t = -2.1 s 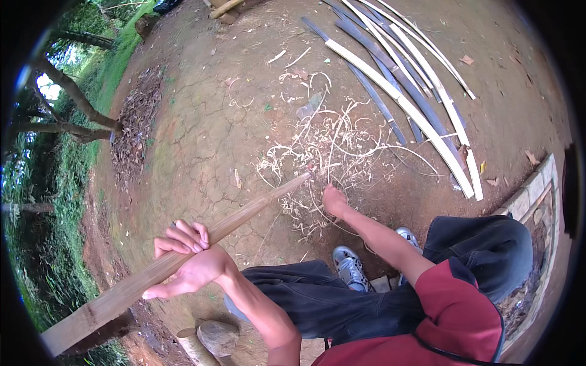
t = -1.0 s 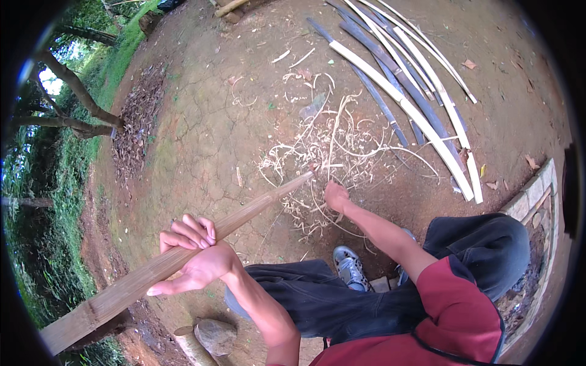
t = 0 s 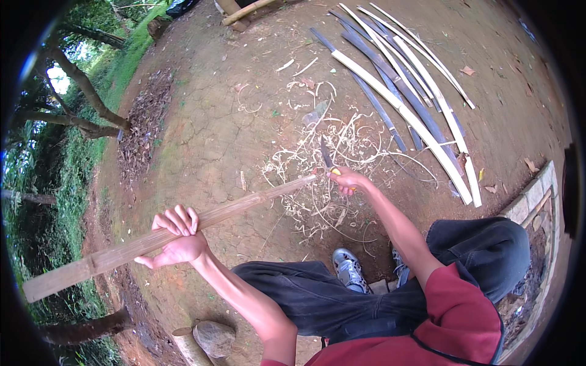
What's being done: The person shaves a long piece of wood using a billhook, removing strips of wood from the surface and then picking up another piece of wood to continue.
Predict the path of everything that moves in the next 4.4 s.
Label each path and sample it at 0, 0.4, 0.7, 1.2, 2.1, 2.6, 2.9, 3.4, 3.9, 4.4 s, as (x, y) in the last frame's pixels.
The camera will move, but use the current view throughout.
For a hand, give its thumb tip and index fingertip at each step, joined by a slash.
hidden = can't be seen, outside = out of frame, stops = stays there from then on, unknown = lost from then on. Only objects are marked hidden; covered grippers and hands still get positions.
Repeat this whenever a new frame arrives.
long flat bamboo slat: (206, 219) (125, 233) (106, 178) (165, 90) (290, 110) (239, 189) (196, 208) (171, 223) (174, 205) (189, 192)
billhook with yellow handle: (329, 159) (306, 136) (330, 153) outside (426, 34) (393, 130) (364, 153) (336, 163) (303, 141) (307, 182)
left hand: (133, 263)/(173, 234) (109, 252)/(156, 232) (89, 193)/(142, 196) (135, 103)/(191, 146) (198, 239)/(224, 242) (162, 221)/(156, 208) (133, 234)/(121, 221) (107, 229)/(101, 216) (87, 208)/(112, 199) (62, 235)/(121, 195)
right hand: (330, 174)/(333, 180) (318, 164)/(312, 161) (315, 152)/(307, 152) (264, 57)/(260, 45) (375, 25)/(365, 32) (369, 123)/(365, 130) (347, 147)/(346, 157) (333, 168)/(328, 182) (308, 171)/(309, 166) (314, 204)/(322, 196)

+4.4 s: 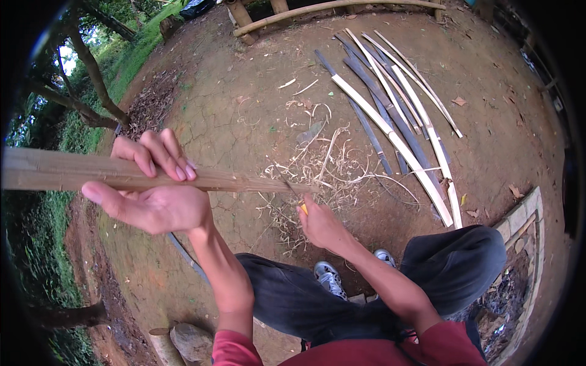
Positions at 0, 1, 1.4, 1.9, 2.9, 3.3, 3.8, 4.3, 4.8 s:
long flat bamboo slat: (209, 178) (229, 203) (232, 199) (230, 201) (236, 205) (231, 206) (227, 201) (223, 208) (229, 211)
billhook with yellow handle: (295, 192) (271, 204) (289, 210) (304, 200) (300, 208) (285, 207) (300, 203) (303, 205) (309, 203)
left hand: (84, 197)/(147, 173) (83, 255)/(148, 213) (84, 249)/(145, 207) (85, 253)/(148, 212) (88, 272)/(152, 230) (85, 265)/(144, 227) (81, 255)/(136, 220) (85, 263)/(143, 228) (83, 272)/(145, 234)
right hand: (299, 212)/(307, 206) (292, 231)/(298, 220) (295, 224)/(301, 217) (308, 215)/(312, 210) (304, 220)/(308, 215) (297, 225)/(300, 216) (300, 214)/(305, 209) (303, 218)/(307, 211) (310, 217)/(313, 213)

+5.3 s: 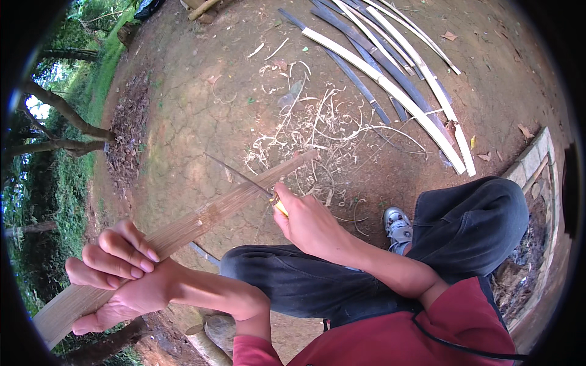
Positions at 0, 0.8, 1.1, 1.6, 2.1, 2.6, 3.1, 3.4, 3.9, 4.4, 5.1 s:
long flat bamboo slat: (188, 228) (195, 241) (197, 235) (205, 240) (191, 233) (190, 233) (187, 241) (195, 241) (201, 235) (188, 228) (188, 234)
billhook with yellow handle: (255, 184) (283, 185) (284, 184) (304, 173) (286, 180) (293, 178) (286, 184) (300, 173) (310, 171) (290, 173) (299, 174)
left hand: (80, 332)/(113, 286) (91, 347)/(120, 293) (87, 341)/(117, 293) (95, 354)/(133, 306) (84, 339)/(114, 288) (86, 341)/(118, 290) (87, 342)/(114, 293) (90, 345)/(125, 303) (91, 342)/(128, 299) (79, 323)/(111, 284) (85, 334)/(117, 290)
right hand: (280, 212)/(284, 196) (293, 203)/(295, 188) (292, 200)/(295, 192) (309, 187)/(314, 178) (294, 192)/(296, 181) (300, 196)/(305, 188) (294, 198)/(297, 190) (307, 187)/(310, 182) (315, 180)/(317, 174) (298, 185)/(301, 178) (304, 187)/(309, 182)

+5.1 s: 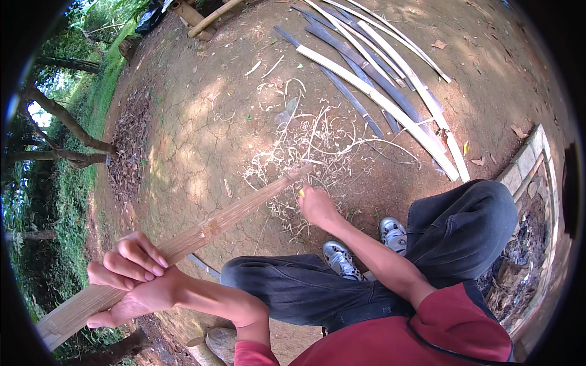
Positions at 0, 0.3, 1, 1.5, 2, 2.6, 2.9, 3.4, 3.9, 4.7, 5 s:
long flat bamboo slat: (194, 238) (201, 232) (200, 229) (199, 227) (203, 215) (203, 215) (201, 214) (201, 213) (203, 213) (206, 207) (198, 212)
billhook with yellow handle: (298, 187) (310, 181) (302, 181) (300, 178) (317, 182) (306, 183) (305, 184) (300, 182) (302, 181) (277, 179) (297, 180)
left hand: (91, 326)/(127, 286) (91, 322)/(123, 283) (81, 317)/(116, 287) (78, 311)/(112, 284) (73, 298)/(112, 268) (72, 290)/(104, 267) (74, 287)/(107, 263) (74, 283)/(107, 260) (74, 287)/(106, 262) (80, 271)/(113, 250) (74, 282)/(108, 258)
right hand: (302, 199)/(307, 194) (314, 191)/(317, 188) (306, 191)/(310, 187) (307, 189)/(310, 185) (320, 190)/(324, 187) (309, 192)/(312, 185) (308, 194)/(312, 190) (306, 192)/(309, 186) (306, 193)/(309, 188) (292, 197)/(298, 191) (300, 190)/(304, 182)

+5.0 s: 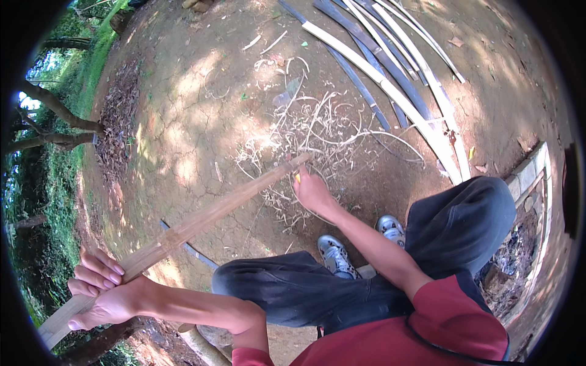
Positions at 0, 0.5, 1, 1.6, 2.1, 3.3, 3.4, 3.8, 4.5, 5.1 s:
long flat bamboo slat: (188, 229) (188, 227) (187, 227) (185, 230) (183, 246) (188, 238) (181, 240) (186, 252) (186, 253) (188, 243)
billhook with yellow handle: (295, 171) (299, 170) (304, 167) (319, 159) (302, 172) (297, 178) (294, 178) (304, 183) (312, 172) (304, 176)
left hand: (70, 331)/(96, 295) (78, 324)/(98, 291) (77, 327)/(97, 293) (77, 332)/(98, 295) (73, 341)/(93, 307) (64, 322)/(90, 303) (63, 327)/(89, 298) (76, 351)/(98, 312) (73, 341)/(101, 323) (74, 331)/(96, 312)
right hand: (298, 182)/(302, 174) (304, 185)/(310, 178) (309, 178)/(312, 174) (324, 166)/(328, 160) (305, 181)/(307, 171) (307, 189)/(308, 185) (307, 188)/(307, 185) (312, 195)/(314, 190) (317, 183)/(319, 180) (308, 186)/(312, 175)

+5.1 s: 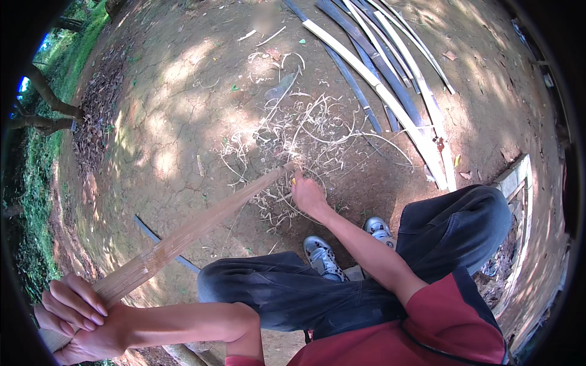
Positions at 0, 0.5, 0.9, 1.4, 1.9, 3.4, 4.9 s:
long flat bamboo slat: (177, 242) (187, 245) (184, 239) (179, 237) (174, 238) (175, 276) (172, 256)
right hand: (295, 185)/(300, 174) (304, 172)/(305, 172) (296, 189)/(300, 183) (294, 186)/(300, 181) (297, 179)/(299, 172) (307, 183)/(309, 177) (308, 182)/(308, 178)

